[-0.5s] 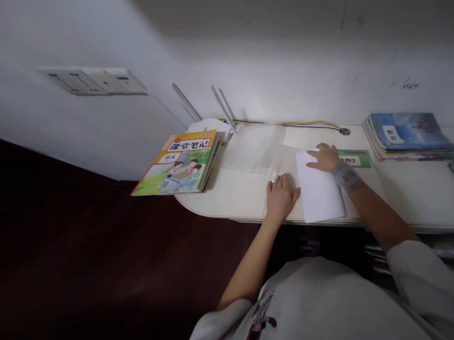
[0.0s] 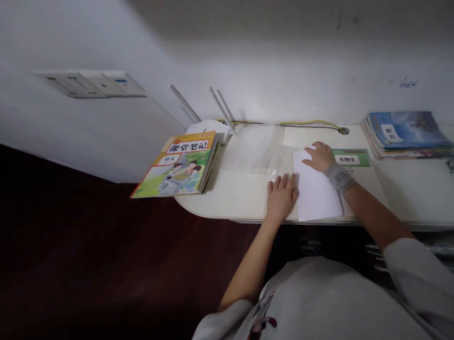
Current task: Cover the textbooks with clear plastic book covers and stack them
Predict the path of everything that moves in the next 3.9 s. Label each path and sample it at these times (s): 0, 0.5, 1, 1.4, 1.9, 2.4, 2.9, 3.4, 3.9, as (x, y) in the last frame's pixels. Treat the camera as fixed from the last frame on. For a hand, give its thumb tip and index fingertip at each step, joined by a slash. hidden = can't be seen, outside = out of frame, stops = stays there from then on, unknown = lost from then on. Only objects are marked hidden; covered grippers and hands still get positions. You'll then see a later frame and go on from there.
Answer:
green biology textbook: (338, 183) (335, 182) (334, 180) (334, 180) (335, 180) (335, 181) (333, 180) (330, 182) (329, 181)
left hand: (294, 189)/(294, 176) (298, 189)/(297, 181) (292, 194)/(295, 180) (287, 207)/(295, 190) (283, 200)/(288, 187) (290, 197)/(294, 184) (309, 195)/(309, 182) (305, 200)/(300, 184) (318, 200)/(311, 178)
right hand: (303, 161)/(305, 151) (307, 199)/(302, 184) (303, 201)/(299, 181) (303, 198)/(299, 179) (298, 214)/(291, 199) (297, 212)/(293, 207) (318, 150)/(317, 143) (312, 161)/(314, 149) (310, 164)/(313, 150)

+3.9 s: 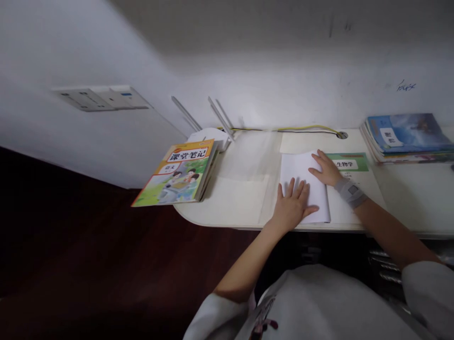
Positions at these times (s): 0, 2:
green biology textbook: (328, 188) (358, 185)
clear plastic book cover: (271, 186) (357, 185)
left hand: (315, 208)/(308, 185) (304, 162)/(297, 153)
right hand: (309, 170)/(311, 156) (354, 216)/(343, 213)

